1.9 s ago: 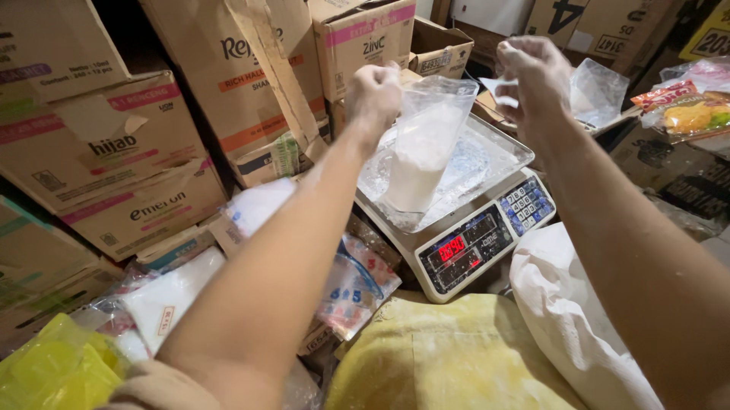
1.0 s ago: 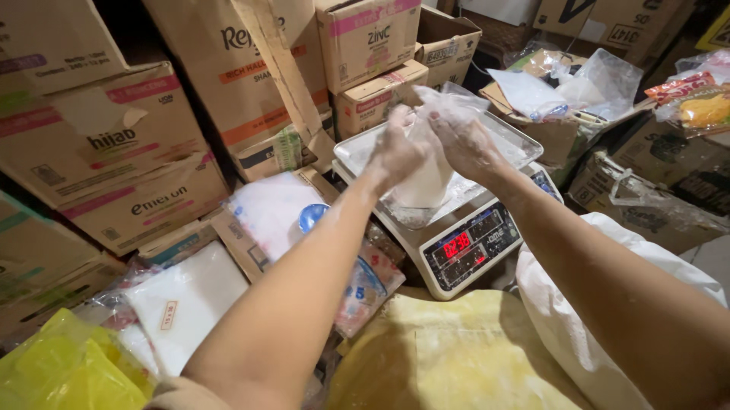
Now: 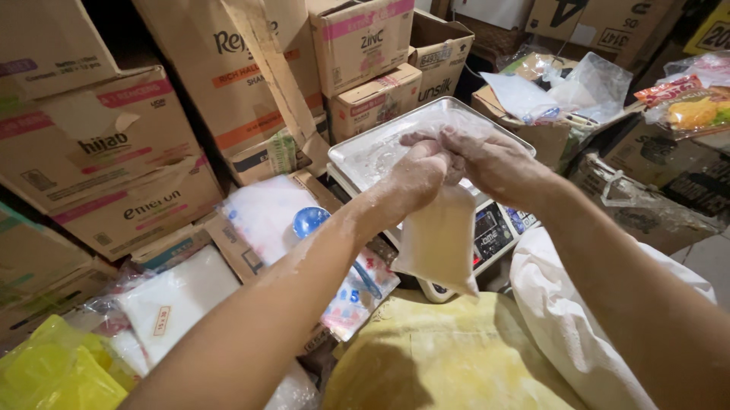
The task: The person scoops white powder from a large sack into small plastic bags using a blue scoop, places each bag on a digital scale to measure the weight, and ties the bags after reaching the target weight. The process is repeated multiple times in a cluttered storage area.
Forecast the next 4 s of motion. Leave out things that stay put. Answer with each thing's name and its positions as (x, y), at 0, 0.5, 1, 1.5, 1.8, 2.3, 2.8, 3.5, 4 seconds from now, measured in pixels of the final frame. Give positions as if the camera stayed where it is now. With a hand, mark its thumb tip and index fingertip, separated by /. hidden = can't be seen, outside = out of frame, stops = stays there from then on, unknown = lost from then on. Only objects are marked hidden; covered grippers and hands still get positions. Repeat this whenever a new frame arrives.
clear plastic bag of powder: (439, 233) (393, 293) (395, 292) (397, 291) (362, 289) (546, 261) (409, 231) (417, 334) (417, 313)
left hand: (447, 158)/(458, 165) (447, 219)/(434, 259) (465, 360)/(467, 372) (427, 252)/(419, 283) (400, 242)/(404, 255) (521, 159)/(545, 149) (412, 187)/(420, 191) (407, 291)/(423, 284) (414, 321)/(408, 277)
right hand: (446, 129)/(416, 146) (464, 194)/(466, 206) (539, 283)/(520, 292) (507, 248)/(484, 242) (448, 243)/(447, 237) (464, 160)/(441, 168) (412, 198)/(405, 206) (440, 271)/(426, 281) (417, 296)/(418, 279)

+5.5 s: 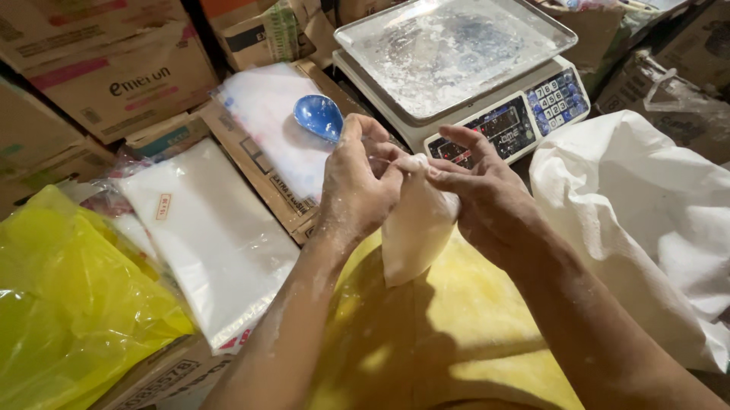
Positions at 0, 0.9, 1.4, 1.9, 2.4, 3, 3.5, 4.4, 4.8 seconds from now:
clear plastic bag of powder: (415, 222) (414, 226) (406, 238) (405, 234) (412, 230) (431, 231) (574, 262) hidden hidden
left hand: (409, 158)/(384, 137) (416, 155)/(409, 161) (418, 167)/(419, 163) (391, 166)/(406, 159) (389, 183)/(408, 169) (386, 193)/(397, 189) (601, 171)/(595, 163) outside outside
right hand: (433, 176)/(442, 135) (424, 190)/(414, 167) (414, 176)/(417, 175) (411, 142)/(405, 150) (415, 127)/(418, 160) (432, 274)/(431, 196) (566, 258)/(573, 204) outside outside

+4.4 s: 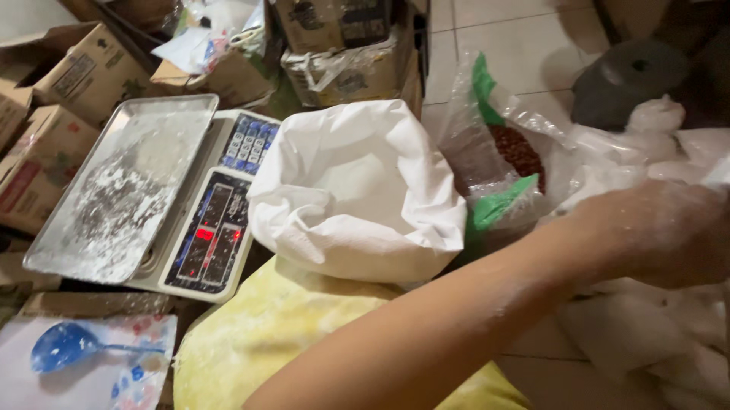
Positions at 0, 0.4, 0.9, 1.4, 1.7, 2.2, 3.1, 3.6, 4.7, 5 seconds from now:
clear plastic bag of powder: hidden hidden hidden hidden hidden hidden hidden hidden (60, 409) (90, 404)
left hand: outside (670, 273)/(665, 259) (570, 230)/(593, 204) (425, 261)/(433, 228) (328, 267)/(328, 241) (258, 365)/(231, 332) (234, 376)/(209, 346) (121, 404)/(95, 397) outside outside
right hand: (651, 184)/(672, 166) (684, 189)/(704, 177) (633, 168)/(650, 157) (589, 145)/(614, 123) (456, 160)/(471, 134) (307, 354)/(291, 315) (280, 372)/(265, 329) (274, 357)/(255, 322) (68, 375)/(73, 345) (86, 399)/(120, 398)

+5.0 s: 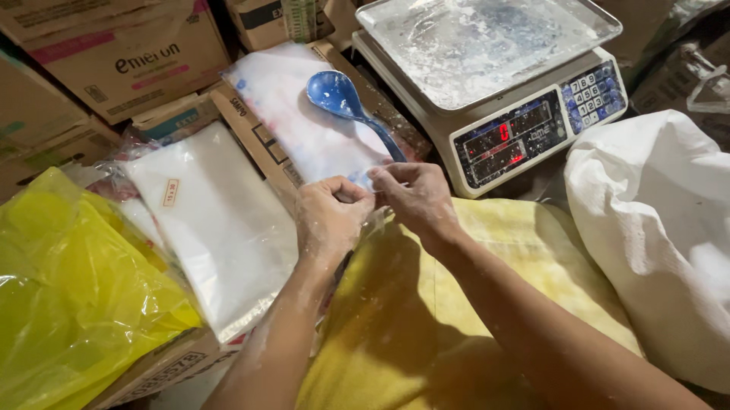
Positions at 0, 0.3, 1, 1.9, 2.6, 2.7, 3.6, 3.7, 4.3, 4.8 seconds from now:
clear plastic bag of powder: (363, 171) (383, 174) (489, 166) (586, 181) (510, 213) (508, 213) (503, 213) (500, 214) stops
large white sack: (662, 233) (662, 233) (662, 233) (669, 263) (644, 268) (643, 271) (660, 253) (662, 255) (683, 255) (672, 253)
left hand: (369, 196)/(365, 201) (358, 179)/(353, 180) (497, 185)/(438, 155) (613, 197)/(572, 173) (608, 226)/(550, 175) (598, 228)/(541, 172) (574, 208)/(537, 154) (568, 207)/(537, 151) (579, 214)/(537, 167) (581, 217)/(535, 168)
right hand: (370, 167)/(369, 186) (424, 178)/(414, 183) (548, 135)/(530, 139) (726, 241)/(707, 227) (714, 167)/(654, 168) (702, 170)/(665, 168) outside outside/(729, 143) (632, 294)/(617, 271) (579, 282)/(562, 257)

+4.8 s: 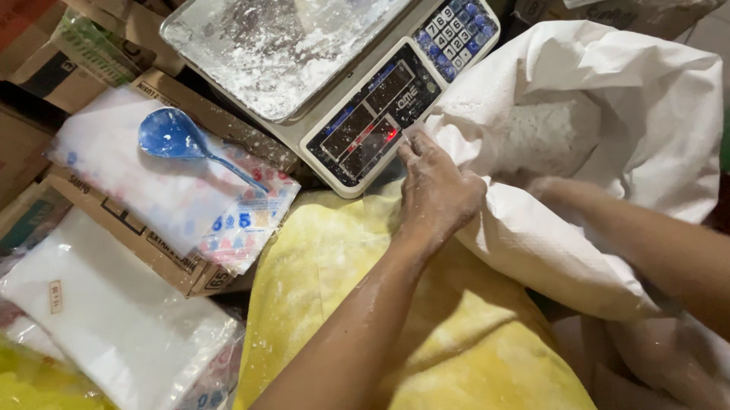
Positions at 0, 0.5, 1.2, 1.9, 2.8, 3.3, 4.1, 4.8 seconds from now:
clear plastic bag of powder: (386, 205) (386, 209) (384, 207) (383, 206) (387, 204) (385, 206) (455, 147) (467, 168)
large white sack: (576, 171) (578, 169) (572, 167) (571, 166) (577, 168) (578, 177) (586, 199) (586, 199)
left hand: (464, 177)/(406, 133) (470, 175)/(409, 131) (458, 172)/(401, 133) (459, 176)/(402, 135) (465, 177)/(410, 135) (462, 151)/(402, 138) (420, 152)/(425, 116) (450, 151)/(465, 102)
right hand: (506, 221)/(487, 197) (500, 218)/(482, 188) (504, 197)/(489, 159) (538, 142)/(525, 114) (518, 200)/(512, 181) (533, 200)/(519, 179) (628, 155)/(617, 155) (616, 167)/(615, 159)

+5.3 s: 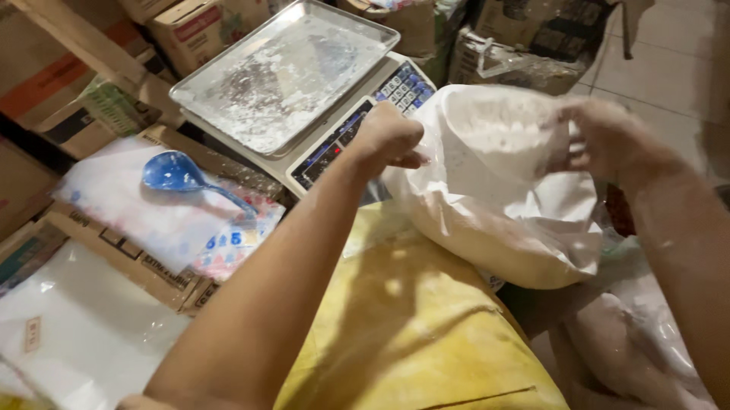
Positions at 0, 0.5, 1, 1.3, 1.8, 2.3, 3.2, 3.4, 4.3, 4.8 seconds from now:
clear plastic bag of powder: (422, 177) (462, 160) (474, 155) (479, 140) (492, 159) (489, 164) (356, 57) (317, 25) (278, 50) (273, 45)
clear plastic scooping container: (504, 131) (528, 76) (534, 62) (541, 60) (552, 57) (564, 56) (484, 165) (475, 164) (471, 159) (480, 154)
left hand: (414, 133)/(416, 135) (462, 97)/(462, 101) (495, 86)/(493, 90) (511, 71)/(515, 65) (513, 98)/(521, 91) (495, 107)/(506, 96) unknown
right hand: (555, 121)/(545, 128) (525, 55)/(569, 17) (502, 63)/outside unknown

